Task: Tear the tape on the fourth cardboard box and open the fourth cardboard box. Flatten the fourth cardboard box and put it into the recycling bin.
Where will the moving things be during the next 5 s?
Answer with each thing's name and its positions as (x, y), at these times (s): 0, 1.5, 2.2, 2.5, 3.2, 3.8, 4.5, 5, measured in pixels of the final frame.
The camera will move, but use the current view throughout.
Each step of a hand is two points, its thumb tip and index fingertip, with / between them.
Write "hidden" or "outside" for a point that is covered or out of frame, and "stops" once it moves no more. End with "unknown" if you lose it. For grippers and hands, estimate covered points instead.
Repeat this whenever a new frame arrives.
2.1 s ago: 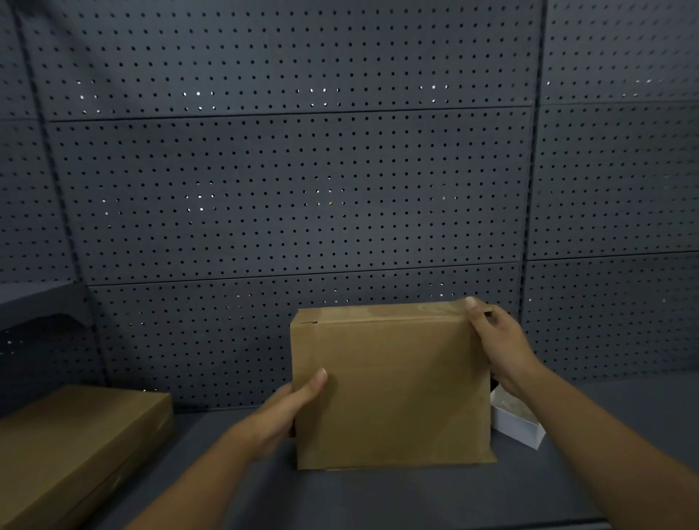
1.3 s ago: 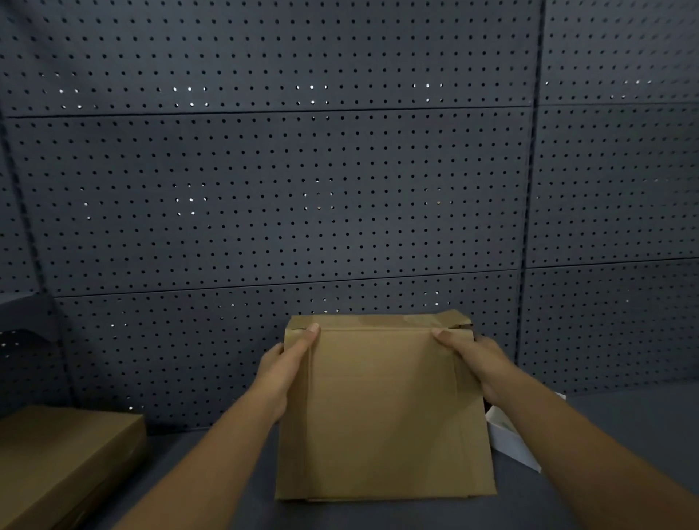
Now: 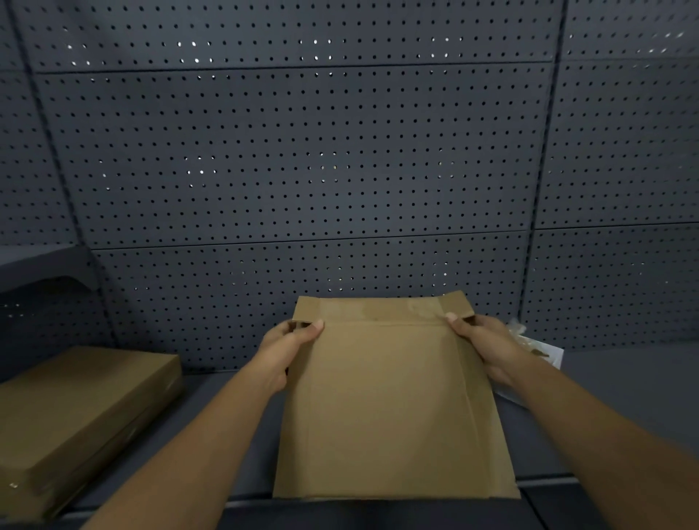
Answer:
flattenable brown cardboard box: (388, 402) (378, 365) (387, 371) (388, 374) (526, 405) outside outside outside
left hand: (329, 322)/(318, 327) (298, 337)/(295, 371) (304, 346)/(296, 357) (308, 358)/(303, 345) (419, 352)/(419, 340) outside outside outside
right hand: (447, 315)/(447, 320) (447, 335)/(456, 345) (467, 331)/(474, 360) (473, 334)/(469, 359) (682, 392)/(668, 418) outside unknown

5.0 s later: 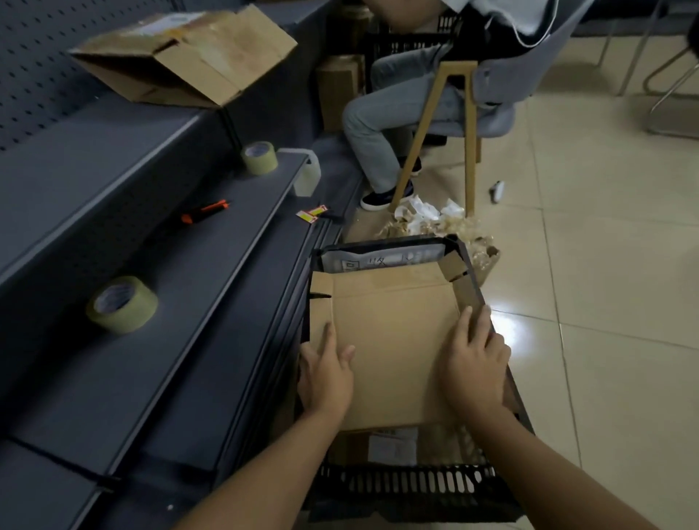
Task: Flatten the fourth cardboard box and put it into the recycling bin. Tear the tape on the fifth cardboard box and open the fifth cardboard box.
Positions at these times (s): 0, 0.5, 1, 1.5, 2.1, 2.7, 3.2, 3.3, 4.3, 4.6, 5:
flattenable brown cardboard box: (393, 348) (392, 370) (396, 388) (394, 384) (396, 384) (393, 401) (393, 401) (393, 401) hidden hidden hidden
left hand: (349, 344)/(326, 319) (351, 366)/(339, 336) (375, 393)/(353, 381) (390, 405)/(372, 379) (390, 406)/(375, 370) (353, 365)/(349, 355) (254, 375)/(249, 345) (213, 379)/(207, 345) unknown
right hand: (453, 354)/(474, 318) (402, 372)/(409, 344) (401, 383)/(421, 352) (401, 393)/(419, 363) (399, 397)/(416, 362) (403, 383)/(404, 346) (343, 370)/(347, 328) (317, 366)/(320, 330) outside unknown

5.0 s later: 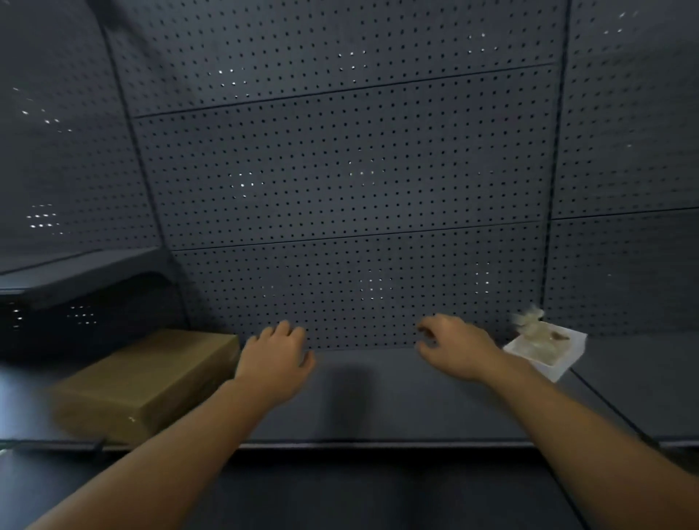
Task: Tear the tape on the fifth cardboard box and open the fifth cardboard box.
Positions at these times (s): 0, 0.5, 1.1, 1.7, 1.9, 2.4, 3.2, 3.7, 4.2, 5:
taped brown cardboard box: (147, 380) (147, 380) (152, 385) (193, 374) (229, 367) (338, 373) (359, 367) stops
left hand: (313, 347)/(302, 337) (167, 366)/(160, 357) (104, 353)/(93, 352) (143, 352)/(131, 363) (174, 350)/(162, 363) (291, 352)/(274, 361) (327, 352)/(332, 346) (315, 355)/(320, 359) (334, 409)/(315, 369) (335, 409)/(317, 407)
right hand: (415, 340)/(417, 327) (281, 345)/(287, 349) (172, 358)/(211, 346) (218, 352)/(256, 342) (260, 343)/(290, 326) (378, 342)/(385, 337) (400, 340)/(405, 345) (334, 385)/(336, 360) (330, 382)/(332, 362) (328, 380)/(332, 358)

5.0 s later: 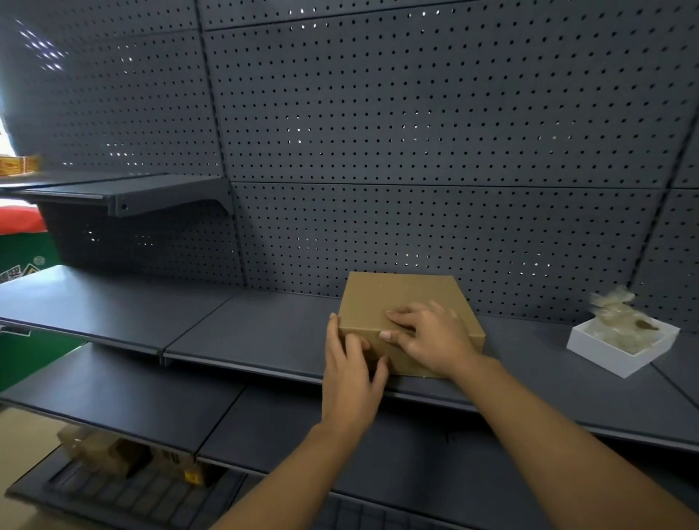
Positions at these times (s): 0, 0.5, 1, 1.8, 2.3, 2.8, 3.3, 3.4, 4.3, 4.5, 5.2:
taped brown cardboard box: (408, 320) (414, 322) (419, 324) (420, 326) (420, 324) (426, 318) (453, 331) (459, 335) (466, 340) (466, 331) (470, 329)
strip of clear packing tape: hidden hidden hidden (343, 351) (356, 360) (356, 322) (396, 315) (402, 321) (375, 346) (414, 373) (460, 370)
left hand: (384, 357)/(367, 352) (379, 357)/(373, 366) (352, 349)/(347, 353) (334, 334)/(334, 349) (362, 355)/(346, 363) (352, 325)/(341, 331) (395, 320)/(403, 312) (398, 328)/(409, 321) (347, 354)/(369, 344) (388, 353)/(405, 367) (431, 370)/(450, 365)
right hand: (381, 328)/(385, 308) (386, 329)/(390, 311) (395, 332)/(397, 311) (396, 333)/(401, 314) (368, 365)/(390, 313) (397, 345)/(402, 293) (467, 368)/(451, 314) (458, 358)/(449, 315) (507, 384)/(473, 335) (487, 361)/(475, 330) (468, 335)/(469, 329)

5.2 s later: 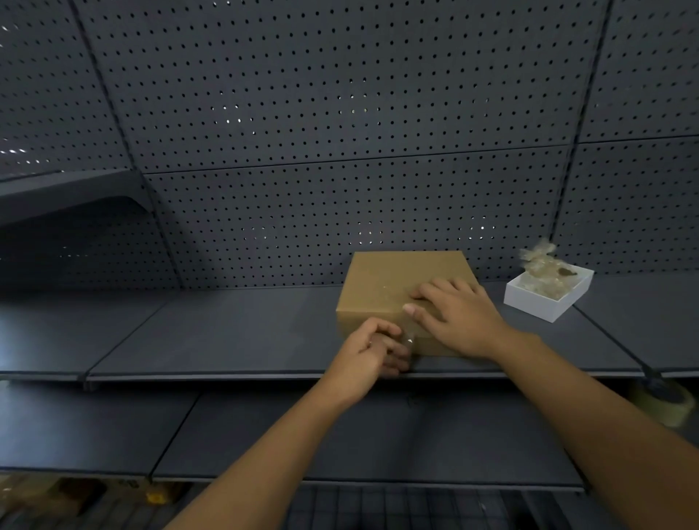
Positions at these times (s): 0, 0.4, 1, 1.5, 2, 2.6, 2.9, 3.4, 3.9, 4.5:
strip of clear packing tape: (406, 341) (390, 341) (372, 338) (336, 337) (320, 336) (338, 329) (350, 341) (319, 323) (326, 309) (327, 252)
left hand: (379, 346)/(396, 337) (365, 360)/(390, 342) (349, 350)/(367, 356) (305, 337)/(328, 348) (284, 337)/(302, 334) (342, 330)/(344, 326) (339, 325)/(336, 333) (293, 312)/(292, 314) (310, 309)/(308, 309) (299, 261)/(300, 248)
right hand: (409, 306)/(412, 299) (409, 307)/(414, 295) (403, 302)/(418, 300) (405, 330)/(420, 304) (411, 324)/(424, 306) (369, 291)/(378, 289) (350, 317)/(372, 299) (359, 322)/(369, 297) (356, 323)/(368, 299) (361, 278)/(356, 264)

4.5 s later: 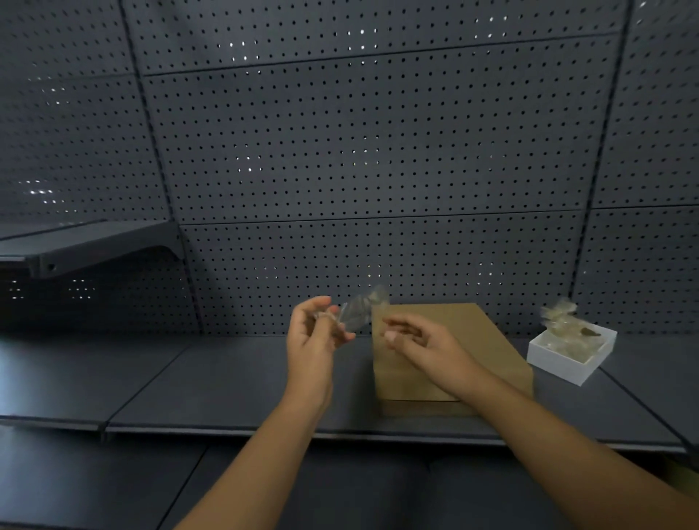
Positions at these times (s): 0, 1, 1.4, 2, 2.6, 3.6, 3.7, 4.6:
taped brown cardboard box: (448, 356) (448, 356) (448, 356) (448, 353) (448, 354) (446, 353) (447, 354) (426, 378)
strip of clear packing tape: (356, 309) (445, 326) (465, 321) (525, 315) (561, 331) (563, 333) (564, 330) hidden
left hand: (329, 317)/(330, 304) (436, 332)/(444, 335) (461, 333)/(476, 319) (463, 350)/(462, 333) (463, 351)/(462, 335) (462, 352)/(462, 336) (462, 352)/(462, 336) (429, 364)/(433, 351)
right hand: (389, 336)/(383, 321) (443, 313)/(440, 324) (469, 309)/(460, 317) (529, 301)/(528, 307) (578, 333)/(561, 331) (570, 335)/(567, 343) (570, 326)/(568, 337) (483, 357)/(471, 359)

